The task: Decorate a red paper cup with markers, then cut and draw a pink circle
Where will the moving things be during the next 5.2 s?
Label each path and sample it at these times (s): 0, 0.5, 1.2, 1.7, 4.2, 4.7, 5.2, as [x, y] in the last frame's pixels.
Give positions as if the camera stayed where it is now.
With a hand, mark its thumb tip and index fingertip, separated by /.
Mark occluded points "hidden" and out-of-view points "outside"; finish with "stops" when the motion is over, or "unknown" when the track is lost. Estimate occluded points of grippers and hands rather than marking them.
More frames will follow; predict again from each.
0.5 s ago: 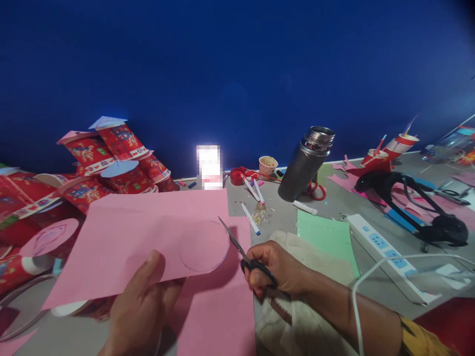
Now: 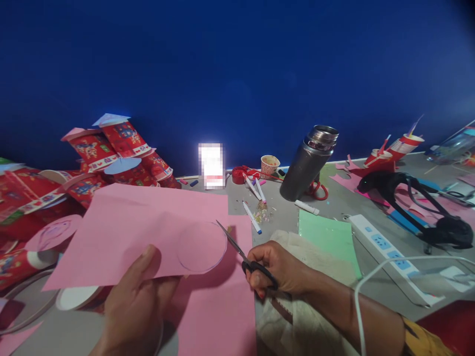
pink paper sheet: [152, 236] [157, 234] [154, 230] [149, 227] hidden hidden [161, 222]
pink paper circle: [205, 246] [203, 248] [204, 245] [204, 245] hidden hidden [201, 256]

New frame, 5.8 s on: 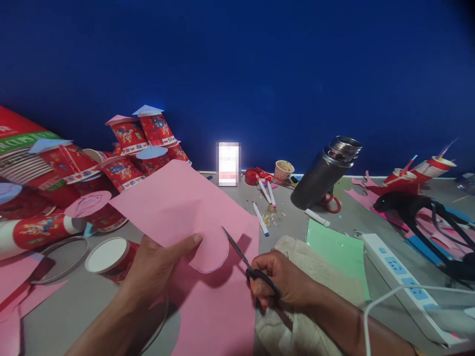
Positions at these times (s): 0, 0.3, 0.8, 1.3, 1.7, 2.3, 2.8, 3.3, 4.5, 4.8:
black-handled scissors: [250, 268] [249, 269] [249, 271] [249, 271] [248, 274] [249, 274] [249, 275] [248, 277] [247, 279] [248, 283]
pink paper sheet: [184, 207] [186, 210] [186, 210] [188, 211] [193, 213] [196, 212] [196, 209] [204, 215] [208, 217] [215, 222]
pink paper circle: [209, 248] [209, 252] [207, 253] [208, 256] [208, 264] [205, 262] [204, 263] [206, 269] [201, 274] [201, 283]
left hand: [203, 232]/[190, 223] [205, 235]/[193, 229] [205, 234]/[194, 228] [207, 240]/[197, 220] [207, 246]/[202, 222] [205, 247]/[203, 228] [206, 247]/[200, 233] [210, 252]/[206, 236] [207, 251]/[205, 238] [208, 262]/[211, 240]
right hand: [242, 296]/[255, 290] [242, 297]/[255, 292] [243, 297]/[256, 293] [242, 299]/[257, 295] [246, 302]/[256, 299] [245, 301]/[256, 299] [243, 304]/[256, 299] [243, 306]/[255, 301] [244, 309]/[255, 305] [245, 314]/[255, 310]

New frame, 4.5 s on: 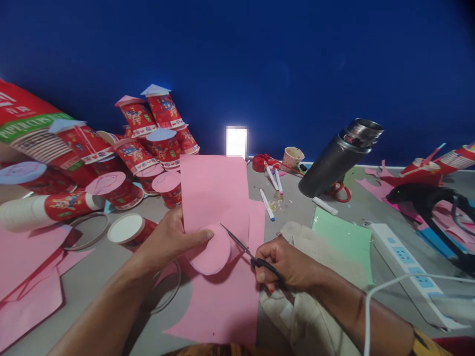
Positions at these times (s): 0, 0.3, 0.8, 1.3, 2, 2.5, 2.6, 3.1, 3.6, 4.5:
black-handled scissors: [253, 257] [253, 261] [253, 263] [254, 268] [254, 273] [252, 264] [253, 256] [253, 245] stops
pink paper sheet: [216, 199] [223, 204] [225, 207] [227, 213] [231, 220] [233, 217] [233, 213] [237, 202] [240, 204] [242, 210]
pink paper circle: [210, 249] [210, 257] [208, 260] [205, 269] [203, 276] [207, 255] [211, 242] [214, 220] [210, 219] [214, 221]
left hand: [216, 230]/[213, 218] [216, 239]/[219, 220] [214, 244]/[220, 223] [213, 250]/[220, 230] [212, 257]/[224, 235] [217, 248]/[224, 219] [220, 238]/[222, 211] [223, 222]/[221, 210] [224, 217]/[220, 216] [227, 215]/[226, 217]
right hand: [250, 281]/[260, 280] [251, 285]/[260, 284] [250, 288]/[260, 286] [252, 295]/[260, 291] [253, 302]/[262, 296] [250, 292]/[261, 285] [247, 281]/[260, 274] [238, 270]/[259, 260] [238, 274]/[252, 264] [240, 270]/[255, 264]

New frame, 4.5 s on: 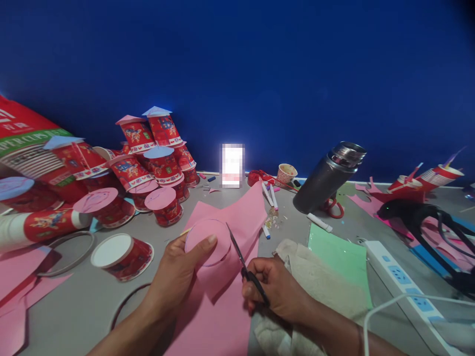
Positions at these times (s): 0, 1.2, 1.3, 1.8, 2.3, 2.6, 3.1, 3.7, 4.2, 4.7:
pink paper sheet: [237, 229] [236, 234] [236, 233] [240, 233] [240, 234] [242, 237] [242, 238] [242, 239] [243, 238] [245, 235]
pink paper circle: [208, 242] [208, 242] [208, 242] [209, 246] [208, 246] [209, 250] [210, 253] [208, 250] stops
left hand: [222, 236]/[221, 237] [222, 238]/[219, 241] [222, 238]/[219, 240] [225, 243]/[219, 244] [224, 243]/[217, 247] [225, 249]/[219, 252] [226, 250]/[222, 254] [224, 251]/[215, 257] [222, 249]/[221, 246] [219, 245]/[218, 244]

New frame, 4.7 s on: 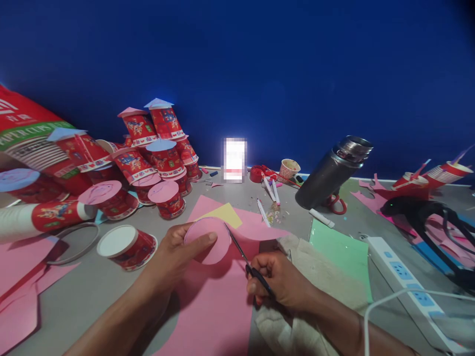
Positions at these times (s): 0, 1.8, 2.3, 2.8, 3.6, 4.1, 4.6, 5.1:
black-handled scissors: [249, 265] [248, 271] [248, 273] [248, 275] [295, 262] [276, 221] [280, 218] [280, 222]
pink paper sheet: [247, 228] [247, 237] [247, 239] [248, 240] [240, 268] stops
pink paper circle: [208, 241] [205, 251] [205, 256] [202, 258] [195, 236] [224, 240] [222, 240] [209, 229]
left hand: [222, 238]/[221, 237] [219, 249]/[221, 245] [218, 255]/[219, 254] [217, 255]/[214, 261] [211, 232]/[209, 232] [224, 256]/[219, 247] [231, 252]/[226, 236] [220, 244]/[215, 225]
right hand: [238, 295]/[253, 286] [239, 307]/[254, 297] [238, 307]/[255, 299] [238, 310]/[259, 298] [324, 284]/[286, 291] [267, 227]/[275, 228] [278, 221]/[286, 226] [282, 228]/[282, 227]

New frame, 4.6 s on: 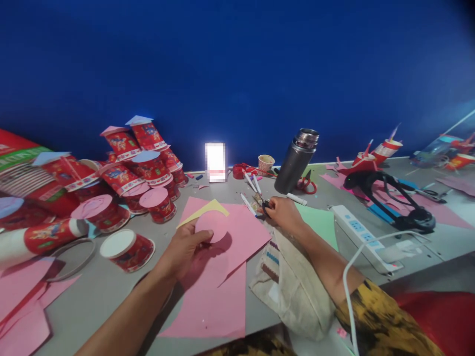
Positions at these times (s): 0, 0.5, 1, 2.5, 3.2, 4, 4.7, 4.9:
pink paper circle: [212, 226] [198, 214] [213, 224] [216, 225] [217, 226] [219, 227] [220, 235] [221, 237]
left hand: [220, 234]/[215, 224] [208, 222]/[204, 213] [215, 228]/[215, 214] [215, 225]/[216, 229] [216, 227]/[217, 232] [217, 227]/[216, 237] [220, 235]/[213, 247] [220, 237]/[214, 249]
right hand: [262, 209]/[269, 212] [266, 214]/[266, 213] [229, 234]/[218, 206] [216, 227]/[220, 229] [217, 227]/[226, 231] [213, 228]/[227, 233] [223, 239]/[220, 232] [225, 243]/[217, 232]

